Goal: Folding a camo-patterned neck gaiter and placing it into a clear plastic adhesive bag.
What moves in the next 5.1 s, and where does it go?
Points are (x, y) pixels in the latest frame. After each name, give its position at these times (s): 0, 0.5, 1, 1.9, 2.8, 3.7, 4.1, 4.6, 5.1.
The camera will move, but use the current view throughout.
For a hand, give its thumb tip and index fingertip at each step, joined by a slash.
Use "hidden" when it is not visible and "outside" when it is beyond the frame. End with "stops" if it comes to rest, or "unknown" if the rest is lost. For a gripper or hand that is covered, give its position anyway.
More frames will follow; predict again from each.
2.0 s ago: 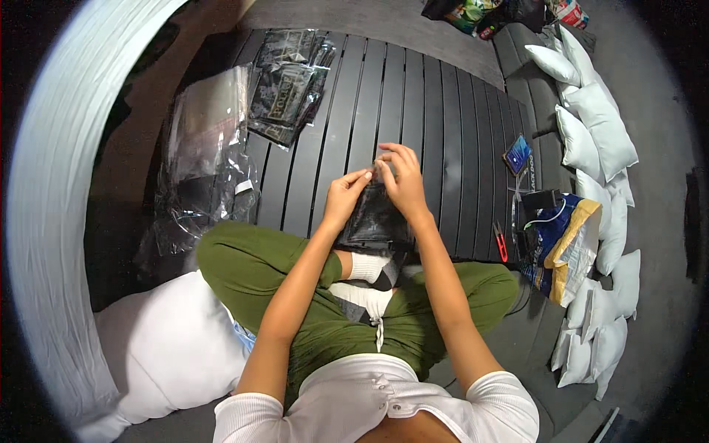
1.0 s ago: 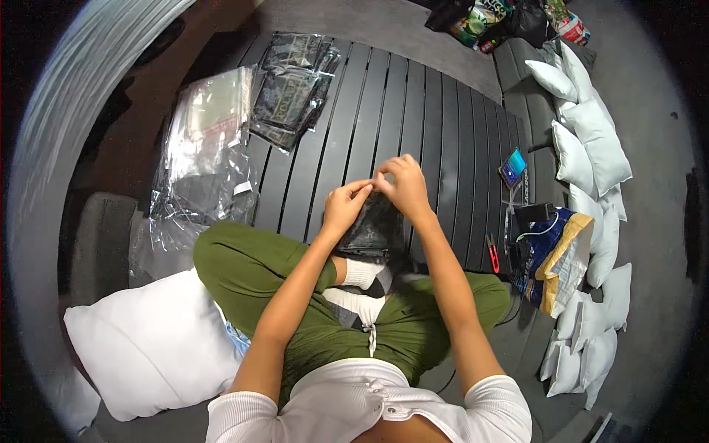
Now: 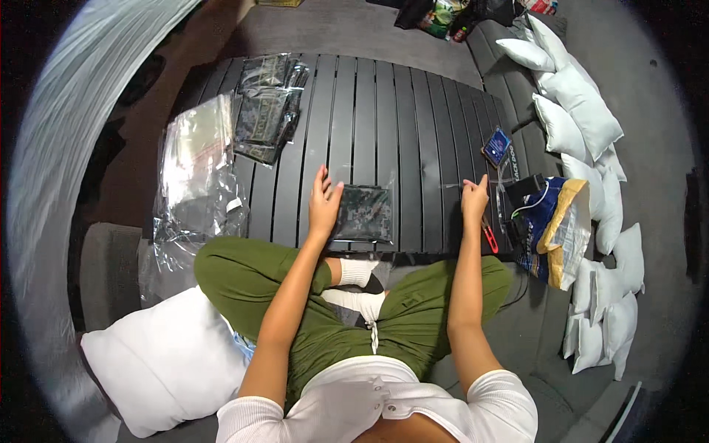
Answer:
camo neck gaiter in clear plastic bag: (363, 213) (370, 213) (369, 213) (361, 196) (370, 228) stops
left hand: (341, 183)/(328, 167) (361, 206)/(360, 186) (362, 210)/(363, 187) (337, 166)/(331, 169) (346, 188)/(345, 192) (346, 185)/(348, 187) stops
right hand: (471, 182)/(479, 175) (388, 208)/(390, 189) (370, 216)/(376, 191) (384, 166)/(386, 172) (408, 197)/(404, 198) (404, 189)/(402, 189) (406, 192)/(404, 191) stops

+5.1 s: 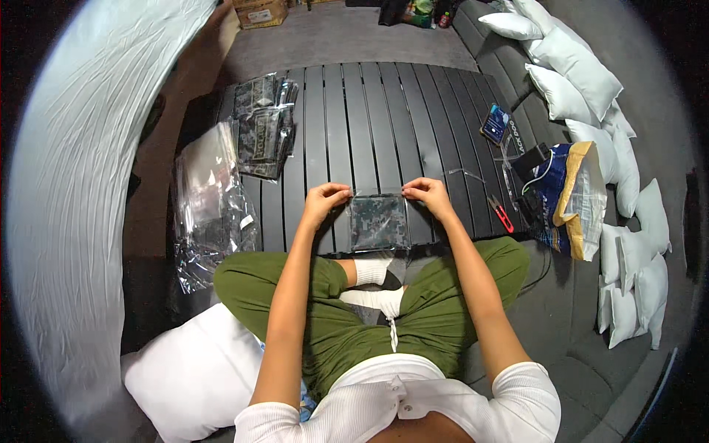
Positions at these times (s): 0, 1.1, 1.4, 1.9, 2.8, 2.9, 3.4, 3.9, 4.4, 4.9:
camo neck gaiter in clear plastic bag: (378, 221) (379, 221) (378, 221) (375, 222) (372, 225) (368, 225) (373, 183) (376, 199) stops
left hand: (346, 191)/(347, 188) (344, 204)/(347, 201) (344, 205)/(346, 203) (331, 197)/(338, 195) (344, 197)/(342, 199) (345, 193)/(343, 196) (345, 189)/(347, 184) (356, 188)/(354, 177) (371, 192)/(364, 174) (372, 190)/(364, 172)
right hand: (408, 190)/(406, 188) (412, 200)/(410, 197) (409, 201)/(408, 198) (420, 195)/(413, 193) (400, 198)/(404, 196) (402, 200)/(406, 195) (417, 197)/(415, 189) (395, 194)/(392, 185) (376, 193)/(374, 174) (376, 191)/(374, 172)

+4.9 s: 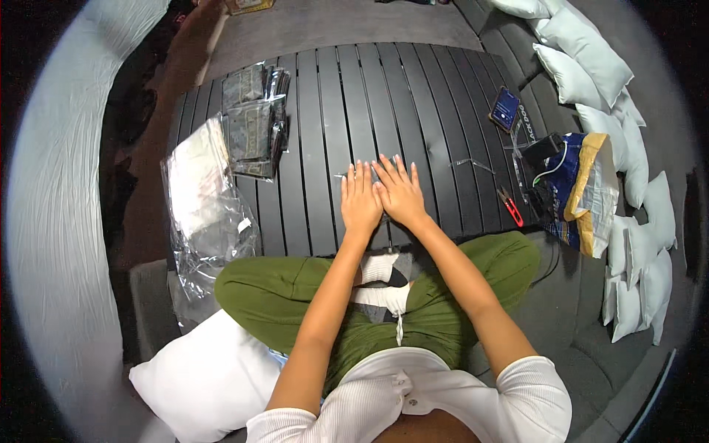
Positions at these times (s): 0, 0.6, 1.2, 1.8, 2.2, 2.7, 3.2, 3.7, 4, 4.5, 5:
camo neck gaiter in clear plastic bag: (377, 193) (373, 202) (374, 202) (378, 223) (388, 228) (392, 230) (397, 236) (395, 236) (392, 235) (374, 229) (238, 109)
left hand: (375, 184)/(366, 164) (345, 188)/(329, 172) (364, 194)/(350, 174) (355, 230)/(343, 225) (351, 237)/(362, 231) (357, 236)/(369, 226) (353, 238)/(372, 228) (351, 234)/(372, 228) (350, 233)/(369, 230) (329, 231)/(352, 224) (228, 132)/(240, 121)
right hand: (379, 185)/(377, 164) (399, 178)/(400, 160) (382, 193)/(385, 169) (406, 220)/(409, 222) (420, 237)/(420, 226) (435, 238)/(426, 208) (438, 240)/(425, 216) (437, 243)/(427, 219) (434, 242)/(425, 217) (425, 253)/(420, 216) (414, 233)/(406, 210)

